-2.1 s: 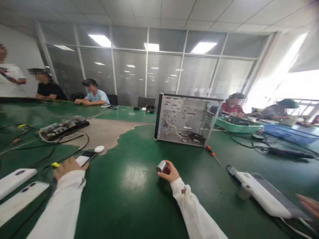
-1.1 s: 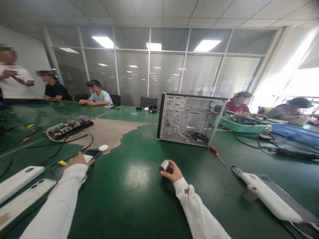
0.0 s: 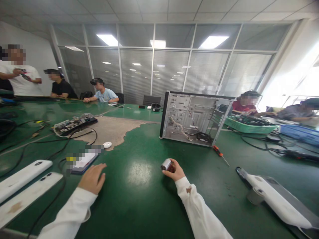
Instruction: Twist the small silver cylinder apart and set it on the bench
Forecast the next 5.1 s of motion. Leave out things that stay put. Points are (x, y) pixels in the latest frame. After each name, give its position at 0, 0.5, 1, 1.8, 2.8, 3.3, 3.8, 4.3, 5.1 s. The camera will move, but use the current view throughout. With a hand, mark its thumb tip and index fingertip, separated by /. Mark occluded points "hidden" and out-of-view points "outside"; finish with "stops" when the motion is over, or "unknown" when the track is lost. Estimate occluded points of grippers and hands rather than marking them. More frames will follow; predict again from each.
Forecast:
small silver cylinder: (166, 165) (167, 165) (166, 162) (167, 160) (166, 163) (167, 162) (169, 159) (168, 162) (168, 164)
left hand: (104, 174)/(106, 167) (168, 169)/(167, 161) (169, 168)/(167, 159) (168, 160)/(164, 152) (165, 158)/(171, 159) (169, 160)/(166, 157) (170, 162)/(165, 155) (170, 168)/(169, 160) (172, 171)/(172, 163)
right hand: (164, 172)/(168, 161) (166, 174)/(169, 158) (168, 172)/(167, 156) (169, 169)/(172, 154) (165, 171)/(170, 155) (167, 170)/(172, 153) (170, 164)/(174, 152) (171, 161)/(170, 158) (171, 162)/(171, 161)

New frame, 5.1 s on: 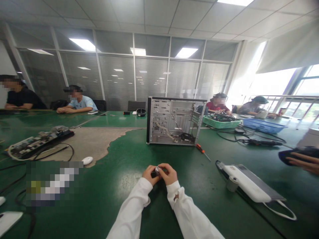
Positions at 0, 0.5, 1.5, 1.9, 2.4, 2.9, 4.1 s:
small silver cylinder: (156, 171) (155, 170) (151, 168) (151, 167) (152, 169) (175, 182) (248, 201)
tiny dark cap: hidden (167, 163) (165, 171) (165, 171) (165, 171) (165, 171) hidden
left hand: (160, 178)/(160, 170) (159, 175)/(158, 167) (147, 174)/(150, 164) (146, 174)/(150, 163) (147, 176)/(152, 166) (151, 177)/(156, 172) (150, 175)/(155, 171)
right hand: (159, 169)/(159, 167) (167, 165)/(166, 164) (178, 172)/(173, 165) (177, 173)/(174, 165) (159, 179)/(159, 163) (174, 186)/(172, 175) (163, 177)/(157, 174)

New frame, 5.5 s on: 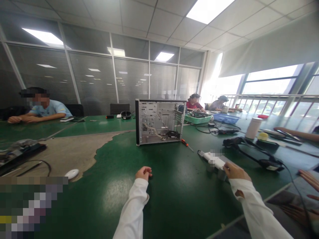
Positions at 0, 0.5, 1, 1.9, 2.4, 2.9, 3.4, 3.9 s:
left hand: (147, 173)/(150, 169) (147, 175)/(150, 170) (147, 174)/(151, 170) (151, 174)/(148, 165) (153, 175)/(148, 164) (153, 171)/(147, 164) (150, 167)/(151, 164) (149, 166)/(151, 165)
right hand: (225, 167)/(225, 169) (214, 166)/(211, 160) (208, 164)/(204, 162) (156, 178)/(153, 161) (156, 180)/(150, 166) (155, 183)/(153, 163) (153, 181)/(153, 163) (154, 181)/(154, 166)

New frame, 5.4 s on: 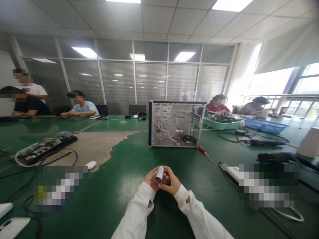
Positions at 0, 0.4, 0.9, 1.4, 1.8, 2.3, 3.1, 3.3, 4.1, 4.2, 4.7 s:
left hand: (158, 171)/(160, 167) (158, 169)/(159, 168) (165, 180)/(161, 170) (162, 173)/(161, 168) (160, 171)/(161, 169) (158, 170)/(162, 173) (165, 176)/(159, 167) (163, 177)/(161, 168) (165, 181)/(162, 173) (165, 182)/(163, 174) (166, 185)/(165, 175)
right hand: (160, 187)/(161, 168) (162, 187)/(163, 170) (165, 186)/(164, 169) (163, 186)/(163, 169) (164, 185)/(163, 172) (163, 181)/(162, 175) (165, 189)/(164, 166) (165, 184)/(163, 167) (165, 177)/(164, 169) (165, 175)/(164, 170) (168, 171)/(167, 171)

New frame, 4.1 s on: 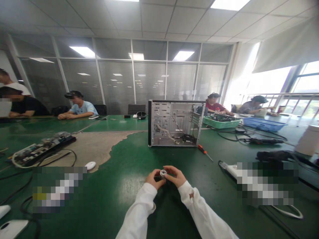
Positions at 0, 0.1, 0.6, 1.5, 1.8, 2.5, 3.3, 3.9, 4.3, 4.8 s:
small silver cylinder: (163, 174) (163, 174) (165, 176) (156, 171) (155, 171) (156, 171) (156, 172) (194, 168) (222, 165) (231, 179)
left hand: (165, 180)/(162, 173) (166, 181)/(163, 173) (167, 185)/(166, 175) (159, 175)/(156, 168) (158, 176)/(155, 169) (158, 176)/(155, 169) (155, 180)/(155, 169) (159, 182)/(162, 168) (159, 179)/(161, 167) (159, 179)/(160, 167)
right hand: (165, 176)/(164, 168) (166, 175)/(164, 170) (168, 171)/(167, 171) (188, 173)/(182, 168) (174, 174)/(168, 170) (175, 173)/(172, 173) (190, 173)/(185, 167) (170, 182)/(166, 173) (217, 174)/(218, 164) (171, 179)/(164, 173)

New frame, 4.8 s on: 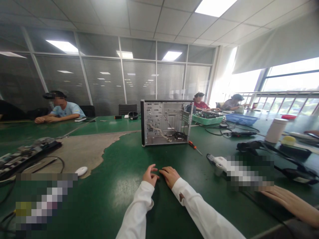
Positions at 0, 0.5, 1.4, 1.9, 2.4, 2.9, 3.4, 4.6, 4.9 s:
left hand: (155, 177)/(155, 166) (155, 176)/(155, 166) (155, 175)/(155, 165) (155, 175)/(155, 165) (155, 175)/(155, 166) (151, 176)/(149, 164) (154, 172)/(151, 164) (156, 175)/(153, 167) (157, 174)/(155, 166)
right hand: (166, 176)/(159, 171) (196, 159)/(193, 157) (220, 161)/(217, 160) (221, 166)/(222, 164) (221, 183)/(215, 172) (155, 177)/(156, 158) (158, 177)/(156, 160) (161, 177)/(154, 165) (160, 180)/(155, 163)

